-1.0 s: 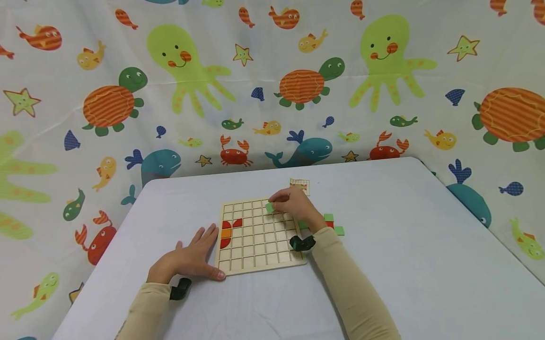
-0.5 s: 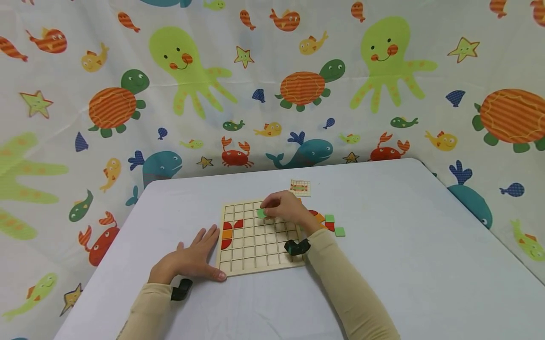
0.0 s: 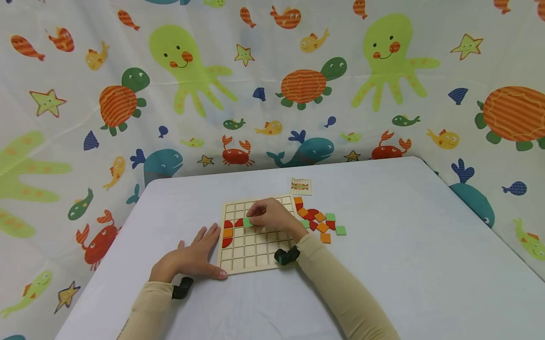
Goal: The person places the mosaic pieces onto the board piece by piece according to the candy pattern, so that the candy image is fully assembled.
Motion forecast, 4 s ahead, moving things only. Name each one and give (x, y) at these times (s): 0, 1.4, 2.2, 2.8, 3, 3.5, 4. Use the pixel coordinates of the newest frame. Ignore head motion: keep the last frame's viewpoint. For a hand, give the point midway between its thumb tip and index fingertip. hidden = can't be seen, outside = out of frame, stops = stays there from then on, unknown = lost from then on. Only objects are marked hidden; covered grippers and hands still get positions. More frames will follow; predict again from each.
green square mosaic tile: (247, 222) (238, 230) stops
right hand: (243, 220) (234, 227) (234, 229) (236, 227) (247, 217) (284, 199) (307, 207)

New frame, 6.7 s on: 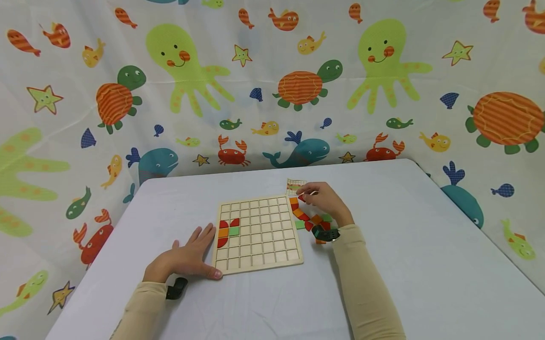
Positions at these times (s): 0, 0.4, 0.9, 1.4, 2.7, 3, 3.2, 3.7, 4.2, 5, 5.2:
red quarter-circle mosaic tile: (301, 197) (293, 198) (273, 203) (255, 213) (236, 231) (233, 235) (232, 237) stops
right hand: (296, 196) (288, 196) (268, 201) (248, 211) (229, 232) (227, 234) (227, 236) (227, 239) stops

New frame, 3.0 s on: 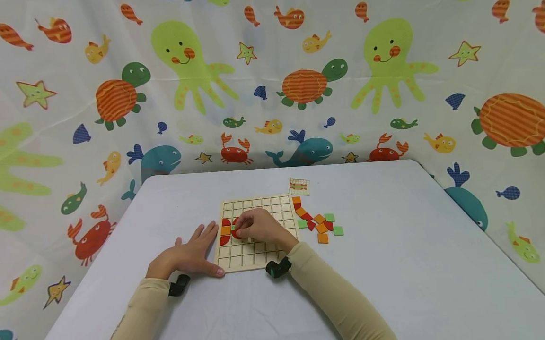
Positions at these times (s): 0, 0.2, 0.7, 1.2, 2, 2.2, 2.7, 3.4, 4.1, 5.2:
right hand: (230, 233) (230, 235) (230, 237) (232, 238) (234, 237) (235, 237) (241, 231) (254, 217) (276, 200) (292, 197)

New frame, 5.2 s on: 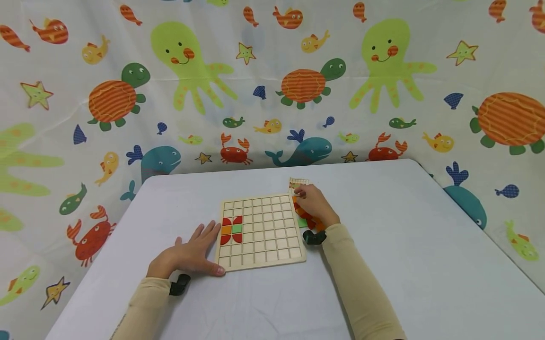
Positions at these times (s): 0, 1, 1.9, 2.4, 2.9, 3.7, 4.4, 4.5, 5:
orange square mosaic tile: (295, 199) (297, 198) (283, 196) (272, 201) (260, 203) (252, 211) (249, 217) stops
right hand: (291, 197) (292, 199) (279, 195) (268, 200) (257, 201) (249, 209) (246, 215) stops

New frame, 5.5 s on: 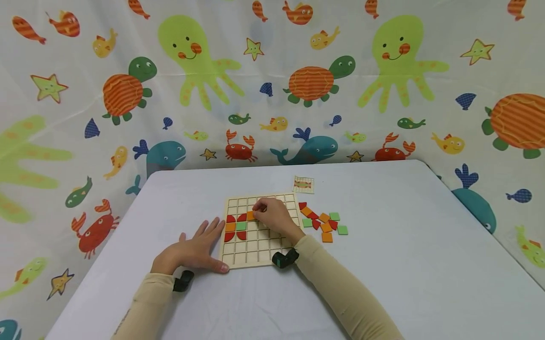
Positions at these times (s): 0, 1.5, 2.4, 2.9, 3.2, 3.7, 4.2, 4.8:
right hand: (248, 214) (248, 214) (251, 208) (272, 197) (286, 192) (297, 190) (299, 197) (305, 215)

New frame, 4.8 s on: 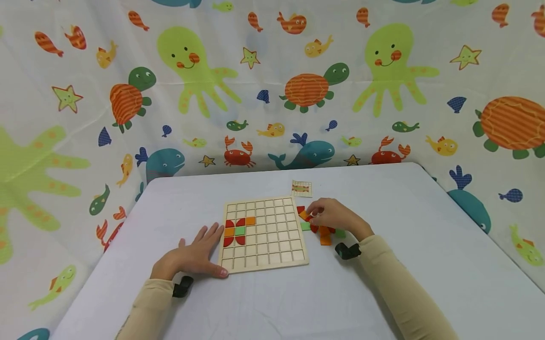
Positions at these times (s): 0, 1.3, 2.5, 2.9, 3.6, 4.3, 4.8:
green square mosaic tile: (306, 226) (303, 223) (283, 228) (277, 229) (257, 227) (250, 229) (249, 229)
right hand: (304, 219) (295, 223) (280, 226) (273, 227) (253, 226) (247, 228) (243, 227)

